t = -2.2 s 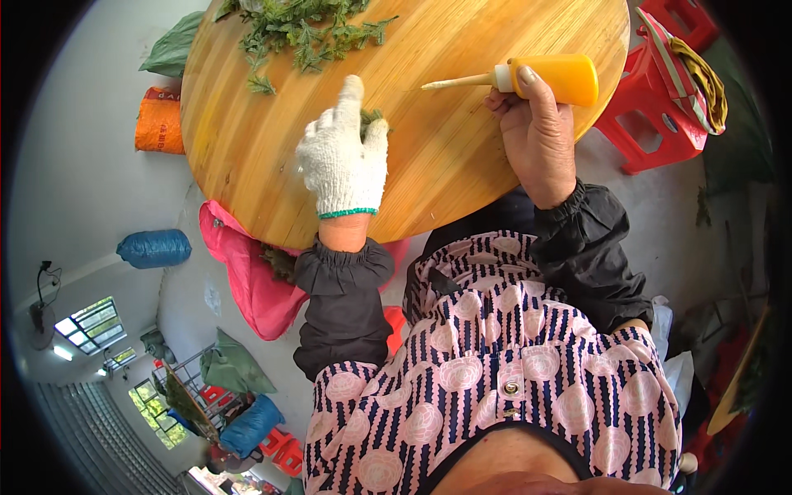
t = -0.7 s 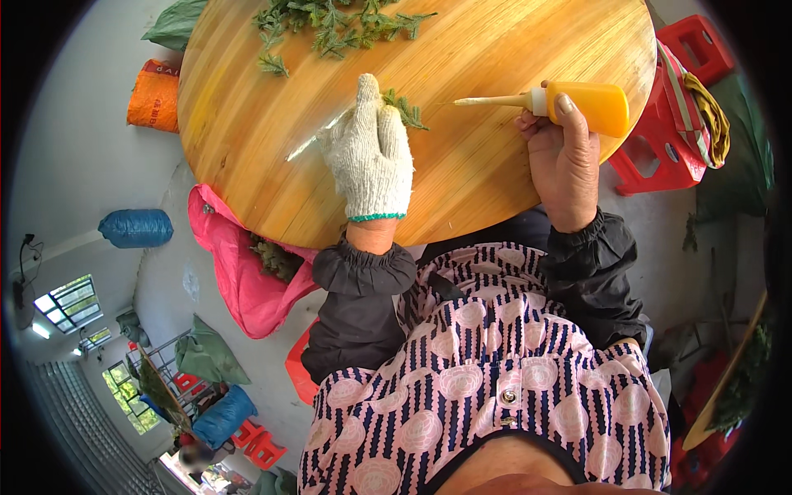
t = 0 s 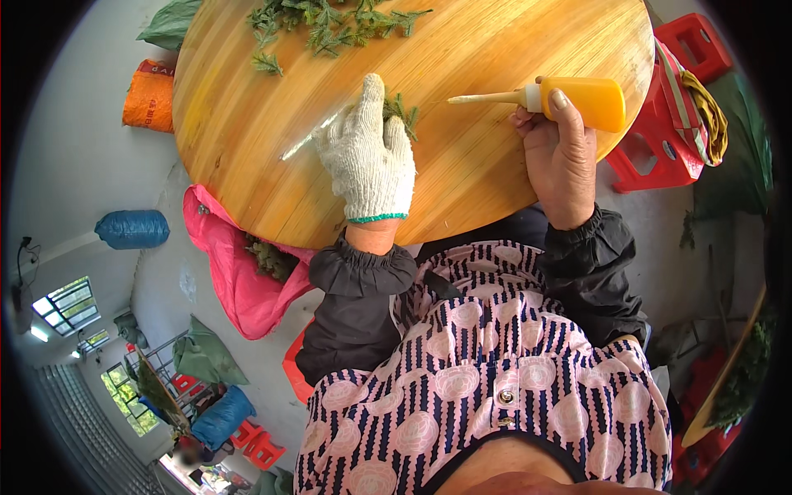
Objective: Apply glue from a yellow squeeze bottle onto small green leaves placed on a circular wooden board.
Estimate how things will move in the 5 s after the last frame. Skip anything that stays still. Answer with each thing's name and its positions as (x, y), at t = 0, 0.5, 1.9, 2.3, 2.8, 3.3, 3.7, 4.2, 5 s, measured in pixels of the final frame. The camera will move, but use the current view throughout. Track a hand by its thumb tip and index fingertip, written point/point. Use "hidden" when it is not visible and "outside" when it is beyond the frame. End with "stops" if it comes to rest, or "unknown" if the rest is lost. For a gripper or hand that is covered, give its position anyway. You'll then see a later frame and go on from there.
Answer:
yellow squeeze glue bottle: (577, 101) (573, 101) (507, 94) (505, 91) (511, 95) (519, 101) (526, 110) (535, 119) (587, 112)
small green leaf sprig: (400, 114) (404, 113) (418, 93) (416, 94) (416, 94) (416, 94) (417, 95) (416, 95) (405, 105)
left hand: (396, 124)/(383, 81) (391, 122)/(390, 69) (426, 110)/(393, 65) (424, 111)/(390, 68) unknown
right hand: (560, 94)/(545, 84) (558, 93)/(543, 86) (451, 110)/(469, 73) (447, 115)/(458, 74) (447, 123)/(453, 104) (455, 122)/(463, 92) (458, 134)/(468, 125) (468, 143)/(477, 135) (551, 101)/(556, 88)

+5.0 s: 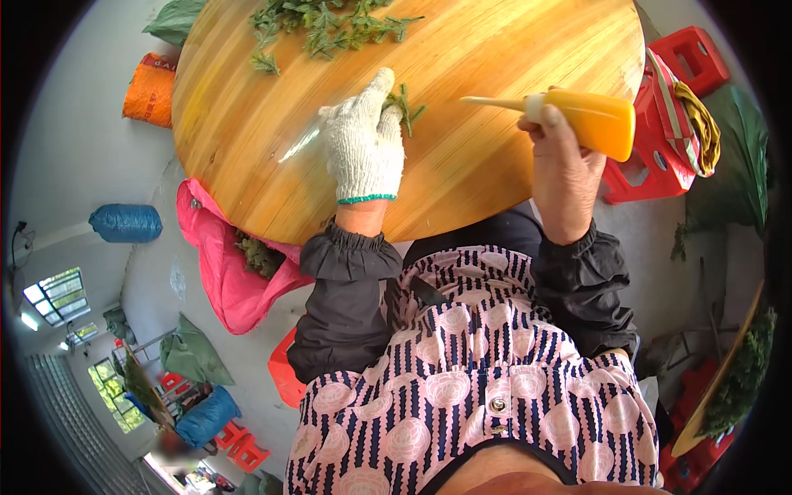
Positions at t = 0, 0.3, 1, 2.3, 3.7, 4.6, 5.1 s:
yellow squeeze glue bottle: (584, 120) (600, 115) (596, 121) (597, 117) (435, 44) (433, 59) (451, 73)
small green leaf sprig: (402, 106) (289, 163) hidden hidden hidden hidden hidden
small green leaf sprig: (264, 62) (264, 62) (264, 62) (362, 102) (362, 91) (364, 91) (371, 93)
left hand: (388, 110)/(381, 76) (285, 180)/(258, 157) (243, 106)/(223, 97) (343, 95)/(340, 50) (365, 97)/(325, 57) (371, 101)/(347, 61) (368, 103)/(359, 65)
right hand: (548, 107)/(554, 95) (579, 101)/(577, 88) (577, 112)/(575, 94) (581, 106)/(575, 94) (376, 84)/(383, 53) (378, 99)/(385, 71) (395, 105)/(407, 75)

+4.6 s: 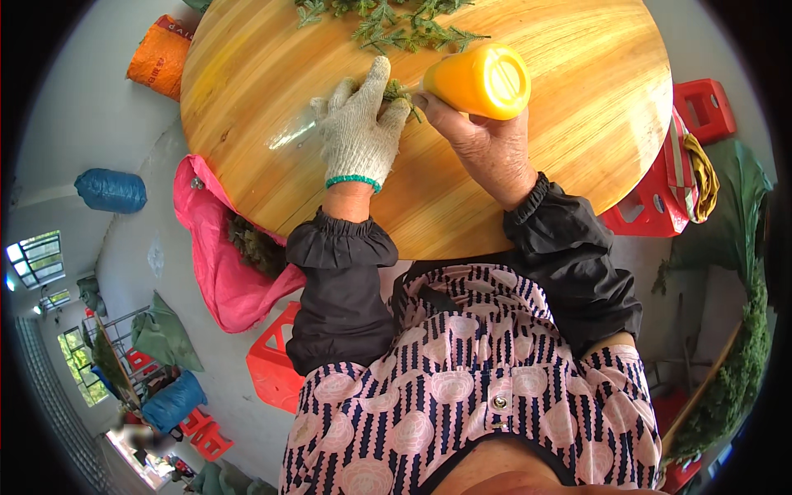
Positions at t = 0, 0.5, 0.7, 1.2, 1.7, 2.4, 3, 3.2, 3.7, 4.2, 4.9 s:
yellow squeeze glue bottle: (478, 82) (492, 98) (490, 107) (492, 127) (499, 137) (498, 143) (522, 150) (586, 142) (580, 138) (593, 147) (560, 133)
left hand: (400, 107)/(385, 65) (398, 109)/(397, 71) (392, 113)/(395, 77) (390, 108)/(394, 74) (388, 104)/(393, 75) (391, 104)/(394, 74) (379, 106)/(382, 78) (380, 105)/(383, 84) (258, 242)/(237, 226) (260, 207)/(259, 195) (238, 203)/(239, 188)
right hand: (421, 108)/(431, 84) (436, 117)/(452, 91) (434, 126)/(450, 86) (433, 138)/(461, 94) (435, 144)/(462, 100) (435, 151)/(466, 106) (459, 158)/(486, 119) (554, 132)/(557, 114) (560, 126)/(553, 115) (578, 141)/(575, 125) (534, 129)/(526, 123)

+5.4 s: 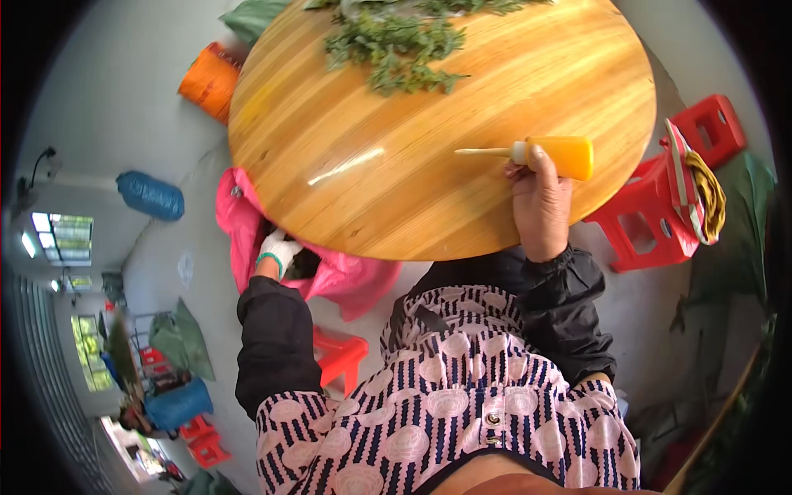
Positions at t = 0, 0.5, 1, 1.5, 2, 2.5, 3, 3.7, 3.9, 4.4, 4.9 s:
small green leaf sprig: hidden hidden hidden hidden (380, 80) (400, 99) (372, 129) (394, 134) (396, 141) (402, 136) (408, 136)
left hand: (295, 244)/(291, 230) (277, 252)/(264, 231) (279, 245)/(278, 238) (331, 295)/(323, 274) (365, 98)/(360, 69) (377, 110)/(359, 74) (364, 135)/(340, 112) (382, 145)/(358, 127) (365, 158)/(342, 133) (386, 157)/(367, 133) (401, 133)/(391, 93)
right hand: (537, 148)/(530, 142) (535, 142)/(528, 138) (538, 139)/(532, 133) (539, 143)/(534, 136) (526, 147)/(517, 143) (530, 146)/(518, 144) (540, 147)/(530, 142) (533, 146)/(525, 146) (549, 147)/(539, 142) stops

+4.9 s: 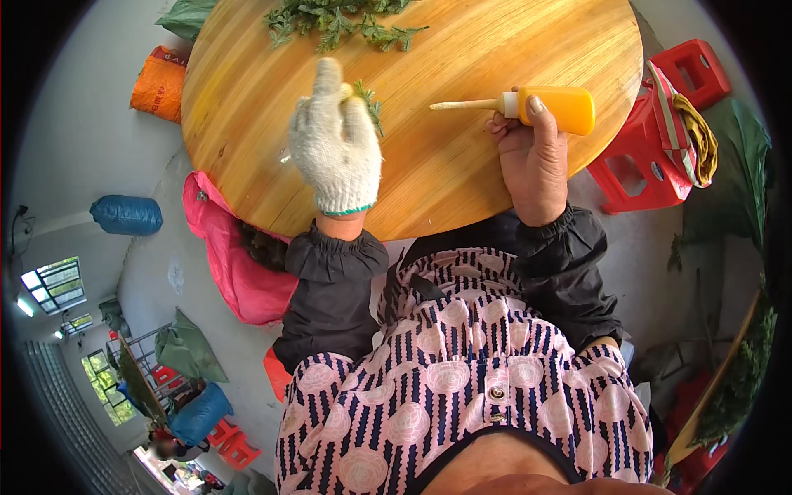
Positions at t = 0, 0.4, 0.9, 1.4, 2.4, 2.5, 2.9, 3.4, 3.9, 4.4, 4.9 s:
yellow squeeze glue bottle: (552, 109) (553, 109) (551, 110) (554, 110) (552, 119) (539, 121) (505, 104) (498, 102) (499, 113) (512, 124) (501, 120)
small green leaf sprig: (369, 106) (361, 109) (369, 112) (402, 107) (401, 106) (401, 106) (404, 106) (406, 104) (413, 111) stops
left hand: (361, 103)/(342, 62) (350, 132)/(339, 96) (320, 117)/(323, 81) (388, 121)/(384, 80) (412, 121)/(389, 72) (410, 122)/(385, 71) (423, 127)/(389, 69) (419, 124)/(388, 71) (412, 125)/(400, 76) stops
right hand: (537, 99)/(520, 92) (538, 101)/(521, 93) (536, 100)/(520, 93) (540, 101)/(521, 94) (514, 112)/(520, 91) (487, 117)/(509, 87) (444, 116)/(467, 77) (441, 118)/(460, 78) (441, 125)/(460, 91) (452, 129)/(466, 99) (446, 133)/(457, 106)

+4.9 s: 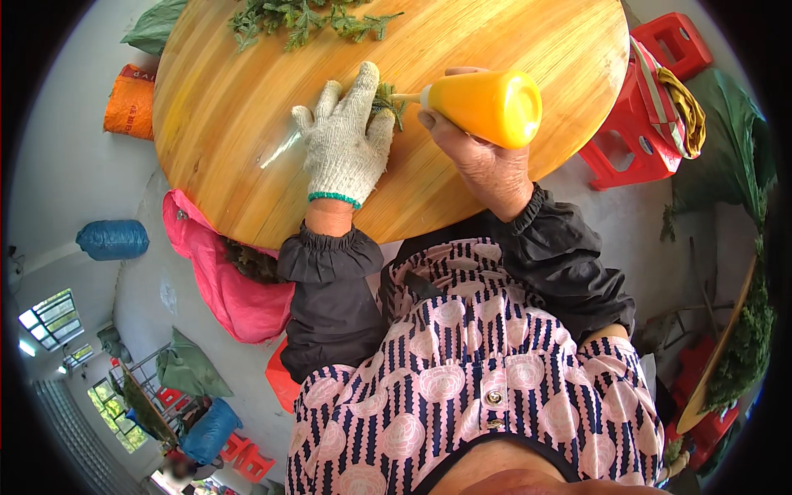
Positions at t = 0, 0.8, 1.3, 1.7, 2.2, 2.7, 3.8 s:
yellow squeeze glue bottle: (484, 105) (490, 128) (494, 143) (549, 120) (574, 105) stops
small green leaf sprig: (387, 103) (383, 102) (386, 100) (371, 108) hidden hidden hidden
small green leaf sprig: (374, 25) (374, 25) (374, 25) (374, 25) (374, 25) (358, 27) (372, 116)
left hand: (385, 116)/(370, 68) (378, 112)/(365, 68) (380, 109)/(366, 68) (364, 111)/(359, 80) (230, 271)/(223, 248) (334, 46)/(325, 11) (329, 131)/(359, 94)
right hand: (426, 125)/(436, 94) (428, 142)/(449, 103) (430, 155)/(453, 115) (496, 118)/(506, 100) (547, 96)/(549, 78) (545, 102)/(542, 91) (557, 101)/(547, 88)

